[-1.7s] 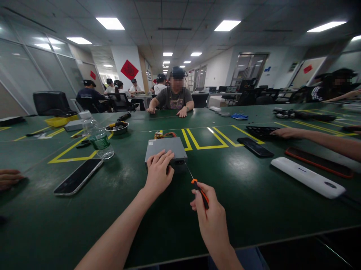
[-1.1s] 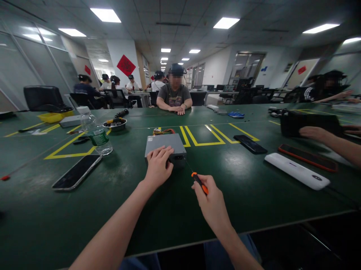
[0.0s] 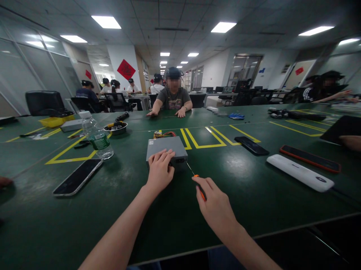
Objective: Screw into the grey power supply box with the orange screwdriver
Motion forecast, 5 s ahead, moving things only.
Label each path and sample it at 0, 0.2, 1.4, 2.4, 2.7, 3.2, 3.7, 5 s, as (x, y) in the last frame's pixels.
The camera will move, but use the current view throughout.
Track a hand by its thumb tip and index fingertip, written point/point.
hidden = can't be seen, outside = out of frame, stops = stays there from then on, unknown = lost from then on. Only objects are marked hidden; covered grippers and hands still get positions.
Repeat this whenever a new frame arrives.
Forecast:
orange and black screwdriver: (198, 182) (200, 178) (198, 183) (199, 182) (196, 184) (203, 183) (191, 185) (186, 186)
right hand: (200, 187)/(192, 179) (205, 180)/(201, 177) (200, 186)/(196, 182) (201, 189)/(197, 180) (200, 191)/(195, 184) (202, 188)/(203, 184) (194, 190)/(192, 185) (193, 212)/(182, 198)

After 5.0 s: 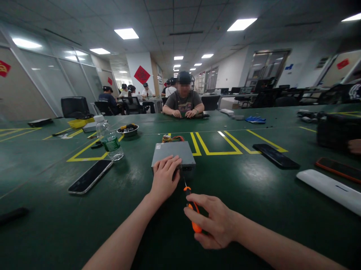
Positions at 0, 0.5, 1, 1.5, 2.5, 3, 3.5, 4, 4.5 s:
orange and black screwdriver: (190, 201) (189, 204) (182, 207) (187, 206) (184, 206) stops
right hand: (196, 236)/(185, 215) (193, 243)/(184, 213) (182, 253)/(178, 221) (188, 251)/(187, 218) (183, 244)/(180, 220) (185, 245)/(179, 219) (185, 244)/(177, 218) (184, 241)/(175, 219) (186, 239)/(175, 219)

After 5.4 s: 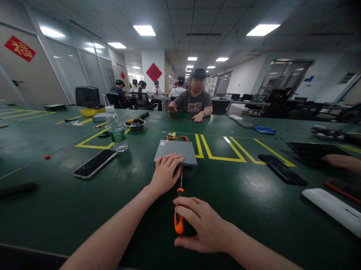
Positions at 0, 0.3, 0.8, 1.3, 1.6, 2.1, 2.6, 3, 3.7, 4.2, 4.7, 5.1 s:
orange and black screwdriver: (180, 203) (186, 201) (184, 201) (182, 201) (183, 202) (184, 202) (185, 202) (186, 201) (200, 202) (203, 200) (203, 200) (195, 199)
right hand: (177, 243)/(175, 212) (182, 229)/(183, 213) (181, 237)/(181, 212) (179, 237)/(178, 213) (180, 242)/(178, 210) (181, 241)/(181, 209) (181, 234)/(182, 207) (181, 238)/(184, 209) (200, 230)/(193, 206) (202, 226)/(196, 203) (203, 225)/(195, 206) (193, 224)/(187, 207)

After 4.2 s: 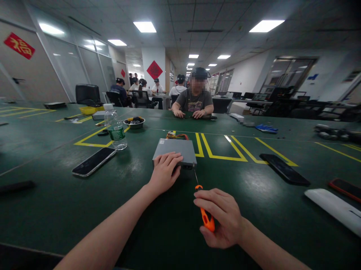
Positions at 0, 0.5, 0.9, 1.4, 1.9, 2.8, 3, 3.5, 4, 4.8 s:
orange and black screwdriver: (202, 200) (202, 200) (194, 200) (198, 197) (205, 199) (203, 199) (199, 200) (198, 200) (201, 199) (191, 203)
right hand: (201, 228)/(195, 204) (202, 227)/(194, 206) (192, 226)/(185, 208) (203, 215)/(195, 202) (200, 210)/(209, 198) (201, 214)/(208, 201) (198, 217)/(203, 199) (198, 218)/(200, 201) (200, 216)/(202, 201) (191, 217)/(192, 200)

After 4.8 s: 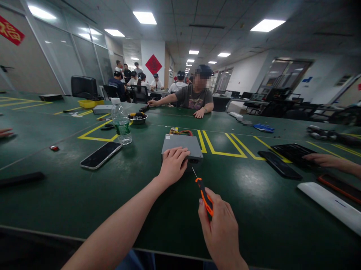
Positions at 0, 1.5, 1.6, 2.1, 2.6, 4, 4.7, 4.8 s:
orange and black screwdriver: (203, 192) (193, 189) (194, 189) (201, 189) (195, 185) (193, 187) (199, 186) (199, 189)
right hand: (204, 203)/(204, 190) (194, 206)/(188, 193) (195, 206)/(190, 194) (203, 205)/(199, 192) (194, 195)/(189, 188) (192, 204)/(188, 190) (200, 202)/(199, 192) (198, 203)/(200, 192)

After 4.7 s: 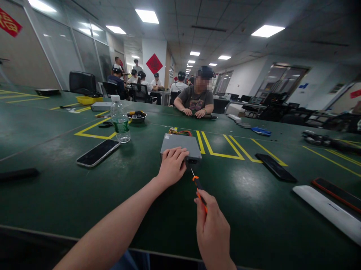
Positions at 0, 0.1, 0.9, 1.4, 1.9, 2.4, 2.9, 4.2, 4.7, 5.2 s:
orange and black screwdriver: (198, 187) (198, 190) (194, 188) (197, 189) (195, 189) (209, 191) (211, 193) (211, 192) (206, 189) (207, 190)
right hand: (198, 203)/(198, 193) (197, 203)/(199, 193) (193, 204)/(191, 191) (197, 202)/(199, 191) (192, 199)/(194, 194) (209, 201)/(207, 198) (213, 201)/(211, 199) (213, 201)/(213, 197) (206, 205)/(202, 192) (206, 206)/(201, 191)

